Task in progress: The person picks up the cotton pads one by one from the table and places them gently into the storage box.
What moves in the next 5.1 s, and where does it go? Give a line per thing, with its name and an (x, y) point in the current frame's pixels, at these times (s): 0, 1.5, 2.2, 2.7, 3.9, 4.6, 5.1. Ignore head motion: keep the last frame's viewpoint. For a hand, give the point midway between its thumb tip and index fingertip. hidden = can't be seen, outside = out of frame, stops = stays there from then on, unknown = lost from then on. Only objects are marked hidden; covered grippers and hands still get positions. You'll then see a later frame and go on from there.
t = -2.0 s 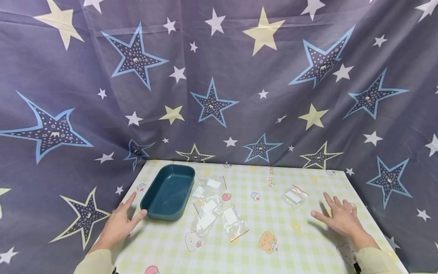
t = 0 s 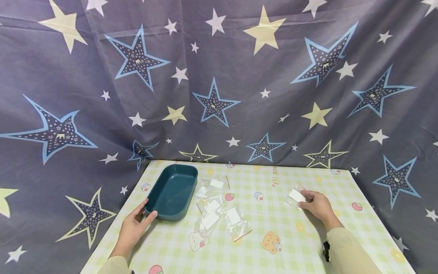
cotton pad in clear zip bag: (296, 196) (288, 189) (280, 185) (264, 179) (179, 193) (171, 195) (176, 196)
right hand: (294, 196) (286, 188) (278, 182) (263, 178) (179, 190) (168, 181) (183, 175)

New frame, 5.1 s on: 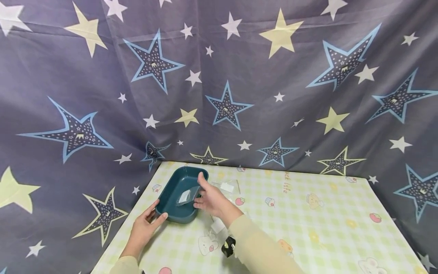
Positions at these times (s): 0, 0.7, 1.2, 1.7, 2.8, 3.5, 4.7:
cotton pad in clear zip bag: (248, 227) (248, 227) (248, 227) (245, 227) (246, 227) (255, 224) (255, 222)
right hand: (195, 177) (256, 190) (257, 213) (244, 218) (240, 219) (247, 217) (250, 215)

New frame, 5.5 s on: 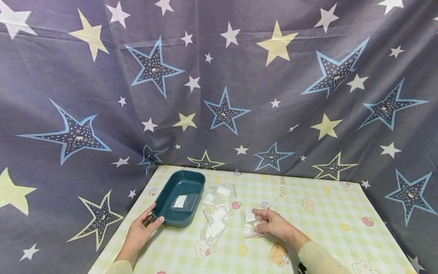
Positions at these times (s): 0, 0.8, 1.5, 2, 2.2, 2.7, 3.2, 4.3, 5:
cotton pad in clear zip bag: (252, 223) (249, 216) (244, 211) (227, 203) (221, 201) (210, 192) (201, 191) (180, 199) (182, 202)
right hand: (247, 217) (245, 211) (239, 206) (225, 199) (219, 197) (208, 188) (199, 187) (180, 194) (179, 197)

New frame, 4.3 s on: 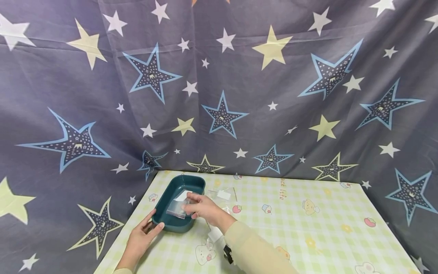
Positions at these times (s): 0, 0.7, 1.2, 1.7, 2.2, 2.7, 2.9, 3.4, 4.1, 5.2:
cotton pad in clear zip bag: (214, 235) (214, 235) (214, 235) (214, 235) (214, 235) (214, 235) (213, 235) (214, 235) (219, 231) (247, 208)
right hand: (180, 199) (179, 202) (181, 200) (186, 202) (205, 201) (212, 218) (210, 223) (211, 224) (218, 216) (249, 206)

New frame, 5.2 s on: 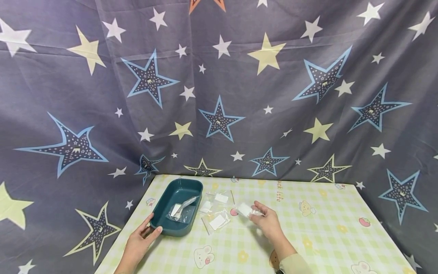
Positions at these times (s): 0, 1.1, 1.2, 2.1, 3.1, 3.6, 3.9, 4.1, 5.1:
cotton pad in clear zip bag: (245, 210) (229, 200) (226, 200) (186, 203) (174, 211) stops
right hand: (246, 207) (230, 198) (227, 197) (187, 200) (172, 208) (172, 208) (176, 207) (178, 206) (216, 205)

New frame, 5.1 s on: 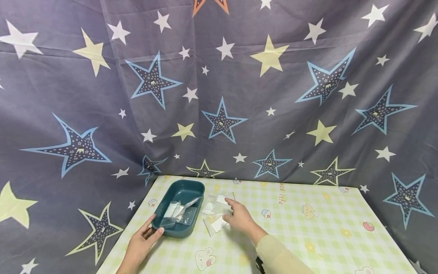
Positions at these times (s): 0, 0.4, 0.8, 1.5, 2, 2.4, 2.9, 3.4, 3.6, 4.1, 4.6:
cotton pad in clear zip bag: (216, 224) (216, 224) (213, 224) (213, 225) (216, 225) (224, 224) (238, 224) (238, 220) (239, 214) (236, 202) (221, 194)
right hand: (218, 206) (217, 211) (214, 210) (217, 212) (219, 219) (227, 210) (235, 216) (237, 219) (237, 212) (237, 200) (222, 193)

